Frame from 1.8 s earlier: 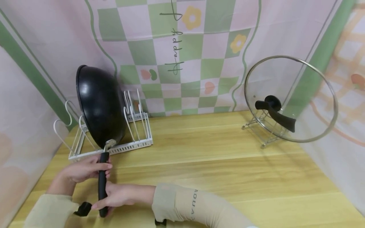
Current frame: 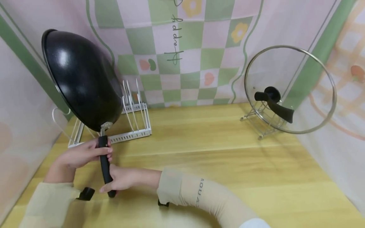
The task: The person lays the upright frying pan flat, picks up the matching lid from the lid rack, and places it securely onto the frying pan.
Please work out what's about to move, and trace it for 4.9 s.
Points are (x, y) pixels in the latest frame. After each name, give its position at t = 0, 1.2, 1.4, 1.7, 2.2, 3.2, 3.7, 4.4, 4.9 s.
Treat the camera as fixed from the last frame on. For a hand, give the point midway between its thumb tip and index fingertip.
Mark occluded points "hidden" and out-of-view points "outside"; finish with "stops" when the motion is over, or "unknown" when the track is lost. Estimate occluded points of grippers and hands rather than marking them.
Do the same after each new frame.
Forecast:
black frying pan: (87, 85) (79, 74) (79, 73) (79, 70) (80, 67) (95, 58) (105, 55) (110, 54) (123, 51)
right hand: (111, 185) (114, 182) (115, 182) (115, 183) (116, 182) (121, 174) (126, 176) (128, 171) (133, 170)

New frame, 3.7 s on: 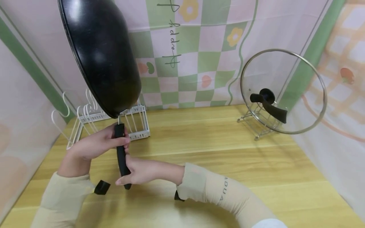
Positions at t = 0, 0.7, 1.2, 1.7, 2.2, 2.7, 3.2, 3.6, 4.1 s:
black frying pan: (105, 58) (110, 57) (122, 55) (137, 56) (145, 56) (154, 55) (155, 54) (156, 55) (160, 57)
left hand: (136, 141) (139, 140) (145, 139) (152, 138) (156, 139) (160, 139) (163, 139) (165, 141) (168, 138)
right hand: (125, 176) (127, 171) (132, 170) (137, 174) (141, 174) (144, 174) (150, 176) (155, 175) (158, 175)

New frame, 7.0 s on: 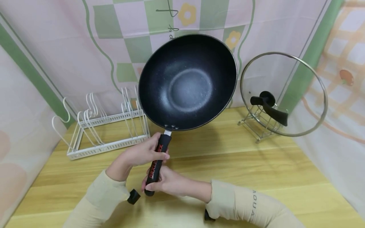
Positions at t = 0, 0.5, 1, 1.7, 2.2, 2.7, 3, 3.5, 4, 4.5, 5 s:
black frying pan: (187, 85) (188, 92) (188, 96) (187, 102) (188, 106) (189, 109) (189, 110) (189, 113) (188, 113) (187, 115) (187, 117)
left hand: (175, 150) (176, 153) (177, 154) (177, 157) (177, 161) (178, 162) (178, 162) stops
right hand: (153, 183) (152, 189) (152, 189) (152, 191) (152, 193) (153, 194) (153, 194) (154, 193) (155, 193) (158, 192) (158, 194)

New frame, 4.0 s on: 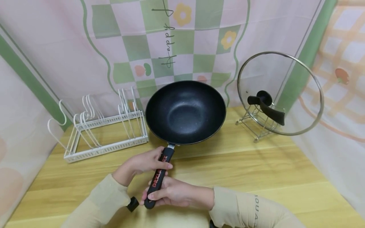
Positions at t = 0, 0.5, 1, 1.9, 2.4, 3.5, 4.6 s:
black frying pan: (185, 114) (184, 115) (185, 117) (184, 121) (183, 123) stops

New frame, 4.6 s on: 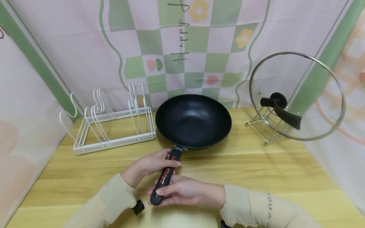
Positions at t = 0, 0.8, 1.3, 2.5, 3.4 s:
left hand: (187, 161) (186, 162) (179, 161) (178, 163) (183, 163)
right hand: (162, 187) (176, 194) (198, 174) (255, 126) (264, 127)

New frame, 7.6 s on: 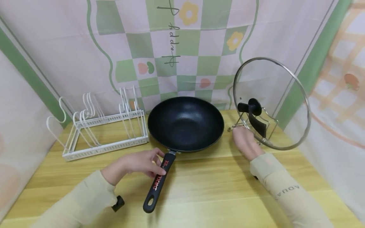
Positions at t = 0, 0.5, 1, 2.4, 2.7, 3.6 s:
left hand: (173, 164) (187, 145) (213, 132) (242, 132) (245, 134) (251, 139)
right hand: (247, 136) (247, 136) (246, 134) (245, 130) (247, 129) (265, 119)

